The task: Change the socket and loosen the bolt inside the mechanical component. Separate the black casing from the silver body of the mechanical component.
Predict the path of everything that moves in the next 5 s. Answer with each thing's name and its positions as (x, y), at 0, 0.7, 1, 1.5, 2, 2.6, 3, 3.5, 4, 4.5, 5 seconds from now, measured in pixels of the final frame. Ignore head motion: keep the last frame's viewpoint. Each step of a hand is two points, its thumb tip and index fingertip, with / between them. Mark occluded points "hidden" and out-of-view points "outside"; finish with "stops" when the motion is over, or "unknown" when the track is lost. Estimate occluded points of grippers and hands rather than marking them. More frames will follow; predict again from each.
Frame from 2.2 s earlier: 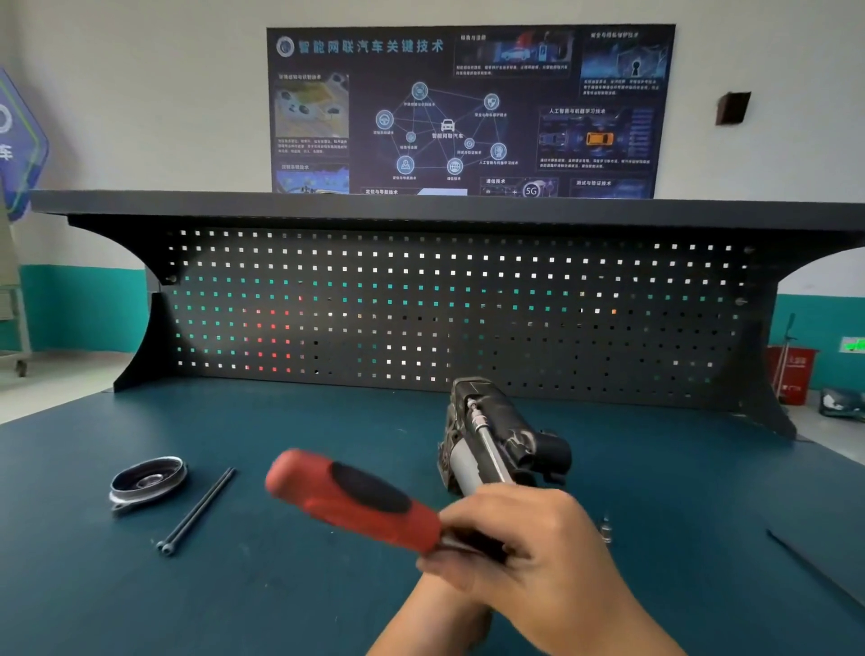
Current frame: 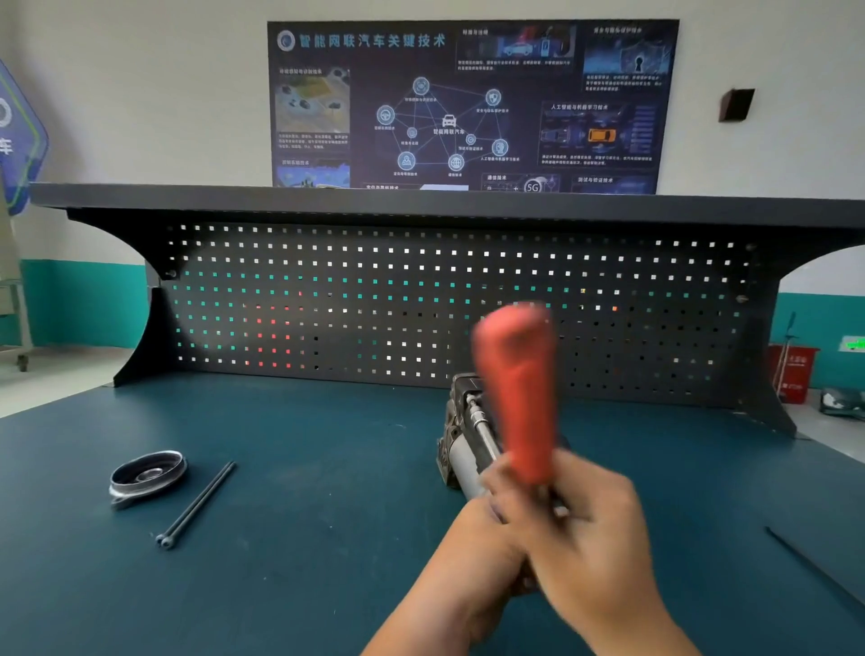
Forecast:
red-handled ratchet wrench: (527, 440) (686, 447) (675, 441) (690, 434) outside outside (611, 650) stops
steel extension bar: (489, 444) (515, 476) (510, 480) (515, 475) (824, 525) (766, 589) (758, 583) (749, 577) stops
chrome bit socket: (476, 413) (477, 411) (476, 411) (483, 411) (686, 418) (719, 537) (702, 526) (681, 512) stops
silver motor body: hidden (461, 456) (472, 463) (478, 471) (494, 494) (489, 491) (485, 488) (479, 488) (480, 491) (482, 496) (483, 499)
right hand: (499, 469)/(493, 471) (668, 419)/(641, 453) (647, 417)/(619, 454) (655, 418)/(625, 454) outside outside/(690, 648) (630, 591)/(625, 543) (462, 465)/(491, 388) stops

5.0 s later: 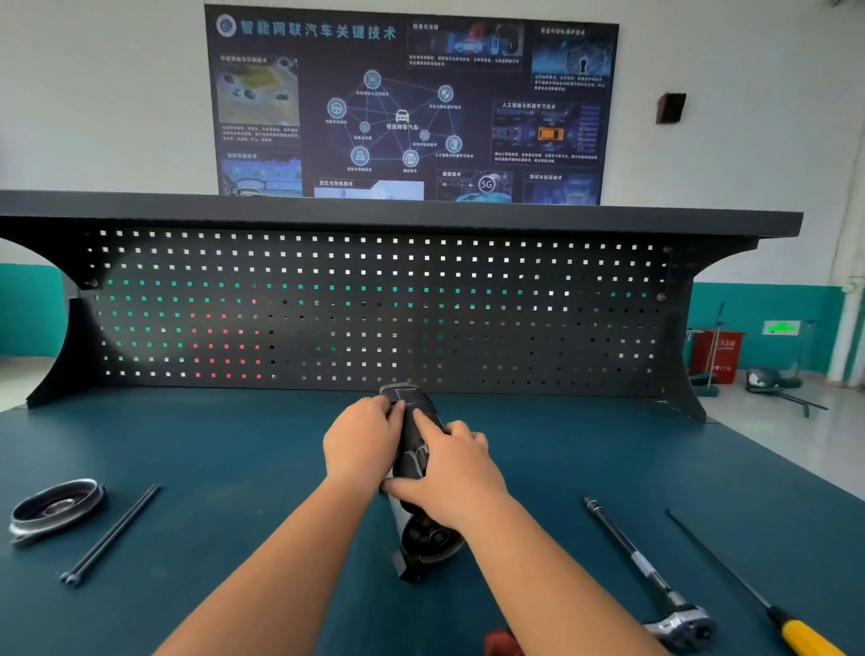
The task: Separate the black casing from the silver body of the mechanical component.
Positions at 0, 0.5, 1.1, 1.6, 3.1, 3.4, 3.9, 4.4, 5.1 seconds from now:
black plastic casing: (415, 440) (410, 441) (408, 449) (402, 454) (179, 517) (178, 519) (166, 524) (186, 492) (191, 496)
silver motor body: (406, 507) (402, 514) (398, 504) (396, 511) (408, 477) stops
long steel bolt: hidden hidden hidden hidden (84, 490) (85, 514) (85, 551) (89, 555) (79, 556)
left hand: (394, 394)/(387, 422) (396, 399)/(391, 430) (428, 528)/(406, 458) (405, 520)/(384, 452) (86, 520)/(68, 497) (54, 551)/(49, 537) (76, 539)/(70, 529) (52, 541)/(80, 521) (284, 566)/(299, 531)
right hand: (379, 475)/(415, 399) (384, 472)/(415, 400) (386, 473)/(414, 405) (399, 454)/(418, 408) (106, 564)/(185, 490) (91, 587)/(193, 487) (101, 587)/(181, 489) (133, 544)/(197, 463) (457, 536)/(454, 515)

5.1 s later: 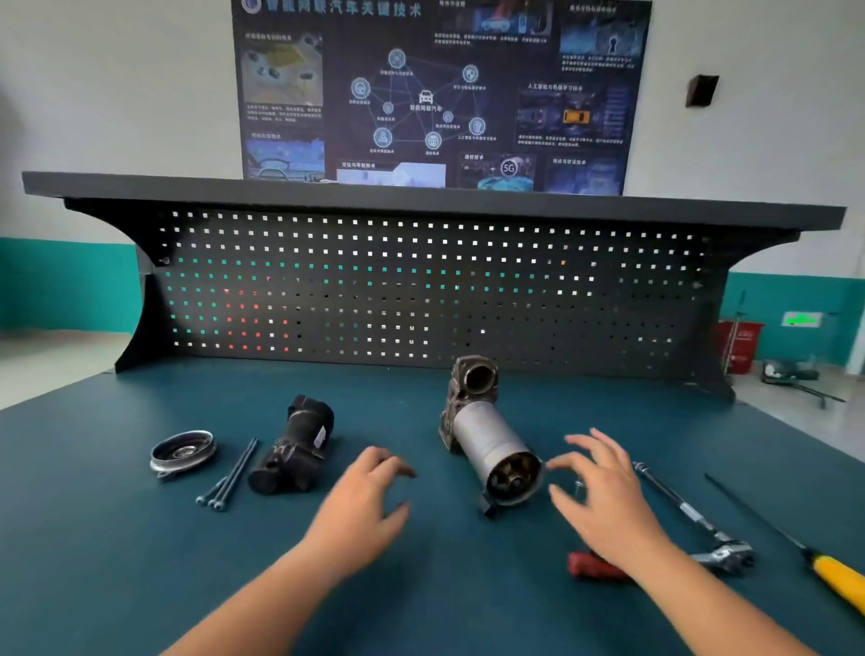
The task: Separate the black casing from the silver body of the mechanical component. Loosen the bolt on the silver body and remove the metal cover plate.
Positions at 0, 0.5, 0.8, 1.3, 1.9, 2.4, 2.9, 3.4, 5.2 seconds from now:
red-handled ratchet wrench: (615, 565) (615, 565) (615, 565) (615, 565) (615, 565) (615, 565) (615, 565) (615, 565) (662, 570)
steel extension bar: (687, 510) (687, 510) (687, 510) (687, 510) (687, 510) (687, 510) (687, 510) (687, 510) (711, 522)
chrome bit socket: (639, 468) (639, 468) (639, 468) (639, 468) (639, 468) (639, 468) (639, 468) (639, 468) (652, 484)
silver motor body: (485, 436) (487, 428) (485, 431) (443, 473) (433, 472) (452, 504) (441, 527) (445, 497) (438, 485)
left hand: (401, 498)/(408, 472) (530, 443)/(480, 412) (517, 449)/(482, 415) (432, 510)/(430, 457) (481, 510)/(425, 458) (471, 536)/(439, 472) (469, 594)/(444, 482) (479, 537)/(444, 463) (658, 569)/(653, 542)
right hand: (540, 480)/(536, 464) (607, 531)/(614, 533) (605, 521)/(611, 531) (606, 524)/(614, 533) (592, 518)/(604, 530) (614, 504)/(624, 521) (545, 493)/(548, 429) (453, 412)/(455, 383) unknown

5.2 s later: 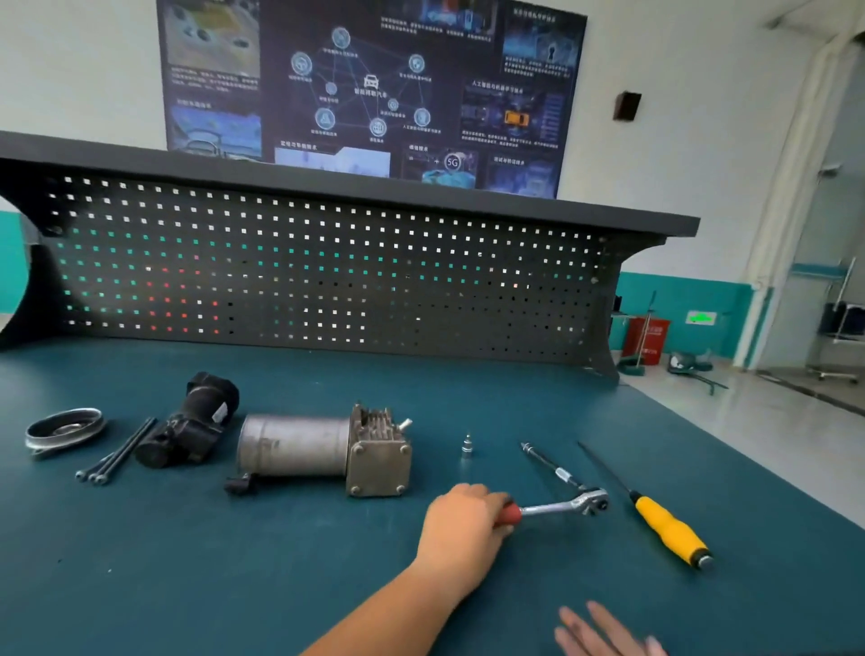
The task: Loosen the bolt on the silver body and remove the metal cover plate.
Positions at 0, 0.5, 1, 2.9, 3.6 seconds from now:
red-handled ratchet wrench: (514, 513) (498, 560) outside (605, 508) (546, 458)
steel extension bar: (561, 473) (494, 498) (323, 561) (483, 454) (483, 454)
chrome bit socket: (527, 448) (418, 473) (130, 540) (209, 513) (215, 537)

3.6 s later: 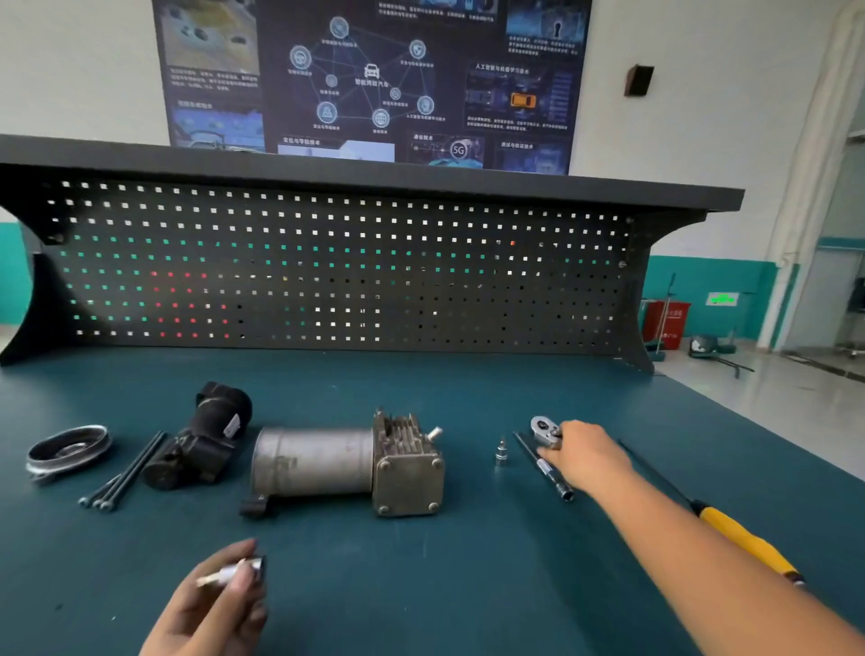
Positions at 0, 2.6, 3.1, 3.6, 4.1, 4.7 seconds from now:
red-handled ratchet wrench: (601, 471) hidden (469, 425) (474, 428) (487, 446) (502, 441)
chrome bit socket: (232, 573) (433, 480) (375, 481) (384, 492) (385, 492) (393, 494)
left hand: (246, 569)/(276, 560) (432, 450)/(480, 473) (396, 476)/(390, 407) (400, 478)/(380, 417) stops

